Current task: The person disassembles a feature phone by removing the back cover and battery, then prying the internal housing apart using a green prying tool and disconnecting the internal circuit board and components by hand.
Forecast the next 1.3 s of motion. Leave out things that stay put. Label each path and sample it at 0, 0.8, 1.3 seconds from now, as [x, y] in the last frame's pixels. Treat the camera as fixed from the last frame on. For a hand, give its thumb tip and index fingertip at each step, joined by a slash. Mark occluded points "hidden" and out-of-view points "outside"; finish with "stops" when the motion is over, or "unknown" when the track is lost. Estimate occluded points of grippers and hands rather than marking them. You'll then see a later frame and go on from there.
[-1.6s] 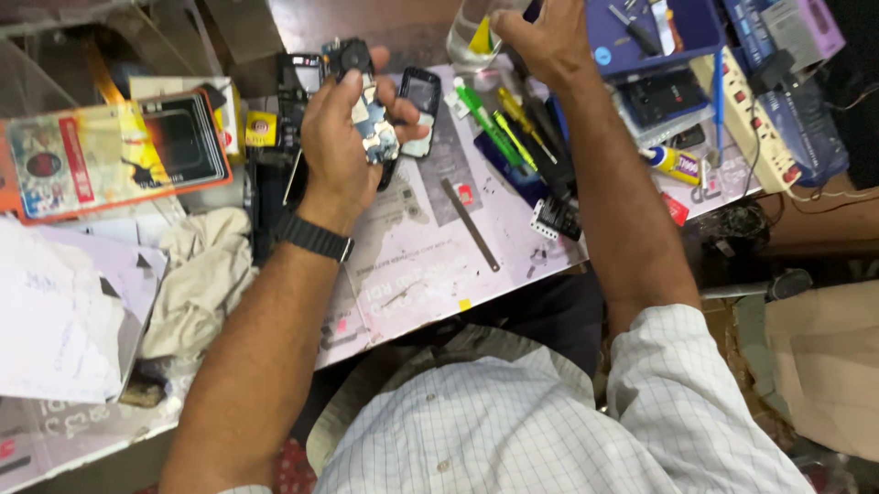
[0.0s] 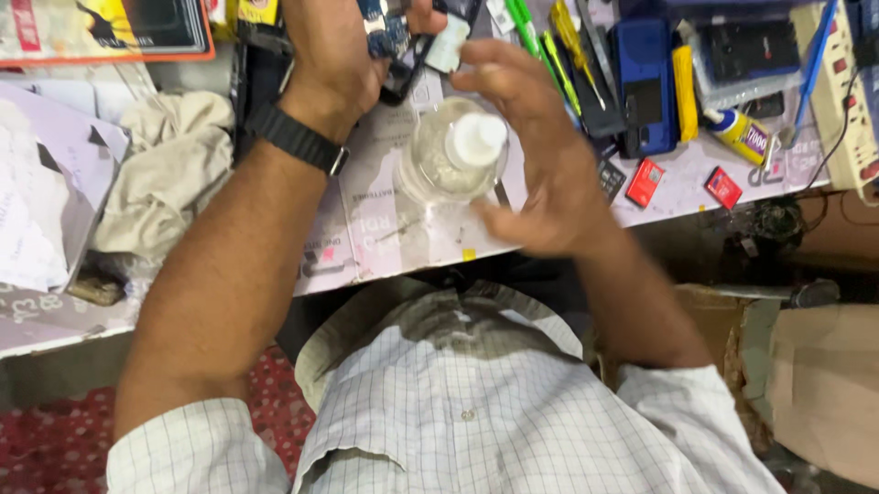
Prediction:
clear plastic bottle with white nozzle: [453, 154] [513, 100] [569, 185]
blue phone circuit board: [383, 22] outside outside
right hand: [463, 216]/[493, 77] [465, 137]/[564, 32] [624, 210]/[580, 60]

